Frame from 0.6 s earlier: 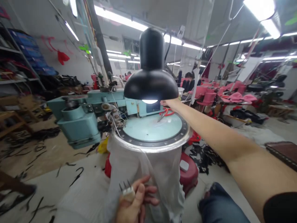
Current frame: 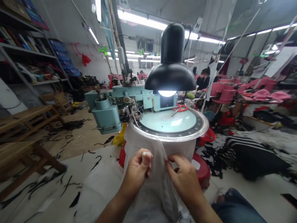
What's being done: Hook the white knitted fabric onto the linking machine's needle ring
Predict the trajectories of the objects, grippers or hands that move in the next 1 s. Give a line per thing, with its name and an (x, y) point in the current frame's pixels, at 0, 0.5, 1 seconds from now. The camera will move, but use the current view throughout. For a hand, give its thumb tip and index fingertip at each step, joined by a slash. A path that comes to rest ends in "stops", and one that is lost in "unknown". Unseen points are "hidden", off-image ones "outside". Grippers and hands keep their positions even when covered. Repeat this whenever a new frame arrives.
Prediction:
white knitted fabric: (158, 177) (156, 171) (155, 172)
white-handled pronged tool: (147, 154) (153, 147) (150, 147)
left hand: (148, 154)/(150, 162) (156, 145)/(160, 154) (154, 145)/(159, 155)
right hand: (170, 167)/(167, 165) (171, 152)/(169, 155) (161, 153)/(158, 147)

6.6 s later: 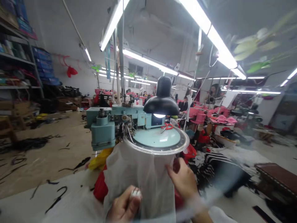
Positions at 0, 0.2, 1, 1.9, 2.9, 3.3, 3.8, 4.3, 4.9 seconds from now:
white knitted fabric: (148, 180) (153, 179) (179, 182) (181, 175) (181, 172) (184, 170) (182, 165) (181, 164) (186, 159)
white-handled pronged tool: (136, 193) (144, 179) (166, 159) (168, 144) (174, 142) (177, 141) (177, 140) (179, 139) (180, 139)
left hand: (139, 194)/(140, 205) (146, 181)/(147, 190) (172, 156)/(173, 165) (176, 152)/(168, 149) (177, 148)/(174, 148) (182, 151)/(177, 147) (182, 147)/(178, 147) (181, 145)/(179, 145) (188, 146)/(181, 145)
right hand: (169, 166)/(172, 166) (182, 171)/(183, 174) (186, 161)/(181, 162) (197, 164)/(192, 167) (190, 150)/(190, 150) (201, 159)/(196, 163) (191, 151)/(190, 149) (192, 147)/(192, 147) (193, 147)/(192, 147)

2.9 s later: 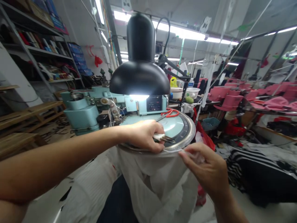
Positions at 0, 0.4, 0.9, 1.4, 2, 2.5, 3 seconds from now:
white knitted fabric: (160, 183) (167, 180) (164, 174) (166, 169) (172, 166) (172, 165) (182, 163)
white-handled pronged tool: (161, 138) (165, 138) (167, 135) (172, 134) (172, 135) (179, 132) (180, 131)
left hand: (162, 148)/(159, 147) (170, 153)/(164, 146) (170, 148)/(166, 146) (172, 143)/(169, 143) (182, 147)/(172, 143) (180, 140)/(176, 139) (191, 140)/(178, 138)
right hand: (188, 152)/(189, 151) (203, 168)/(194, 172) (189, 154)/(185, 152) (196, 146)/(196, 146) (192, 148)/(191, 148) (200, 142)/(199, 142) (196, 139)/(194, 139)

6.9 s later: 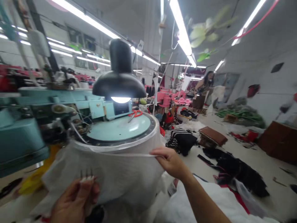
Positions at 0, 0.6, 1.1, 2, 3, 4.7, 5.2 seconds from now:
white knitted fabric: (118, 177) (92, 193) (92, 194) (112, 178) (123, 173) (135, 171) (122, 176)
white-handled pronged tool: (87, 178) (76, 167) (87, 166) (102, 167) (116, 156) (113, 162) (109, 159)
left hand: (86, 182)/(89, 184) (79, 165)/(88, 173) (85, 162)/(93, 174) (102, 163)/(113, 174) (118, 155)/(124, 167) (116, 161)/(120, 167) (112, 157)/(118, 170)
right hand: (153, 157)/(147, 157) (102, 177)/(99, 163) (104, 160)/(103, 171) (123, 168)/(121, 162) (144, 155)/(144, 157) (149, 158)/(143, 156) (129, 154)/(127, 158)

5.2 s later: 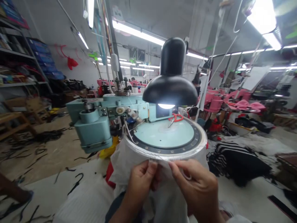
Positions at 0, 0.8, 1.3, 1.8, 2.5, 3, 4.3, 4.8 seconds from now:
white knitted fabric: (165, 189) (172, 179) (175, 181) (178, 184) (156, 198) (156, 196) (157, 192) (158, 197)
white-handled pronged tool: (153, 162) (100, 208) outside (100, 207) (145, 165) (147, 162) (147, 164) (151, 166)
right hand: (173, 166)/(170, 170) (186, 178)/(193, 183) unknown

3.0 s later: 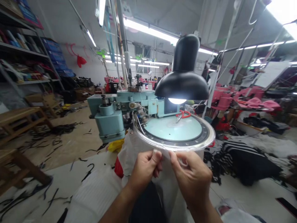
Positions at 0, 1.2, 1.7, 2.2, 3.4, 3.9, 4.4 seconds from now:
white knitted fabric: (167, 180) (168, 176) (169, 180) (170, 171) (179, 178) (188, 177) (189, 176)
white-handled pronged tool: (157, 151) (157, 153) (161, 155) (155, 165) (181, 137) (184, 135) (183, 134)
left hand: (162, 152)/(165, 162) (162, 152)/(165, 164) (168, 154)/(169, 165) (164, 165)/(161, 168) (184, 150)/(180, 146) (189, 149)/(184, 145) (187, 149)/(183, 146)
right hand: (173, 155)/(173, 158) (177, 154)/(176, 158) (180, 155)/(180, 159) (199, 164)/(201, 170) (220, 165)/(219, 170) (202, 153)/(201, 154) (200, 154)/(200, 155)

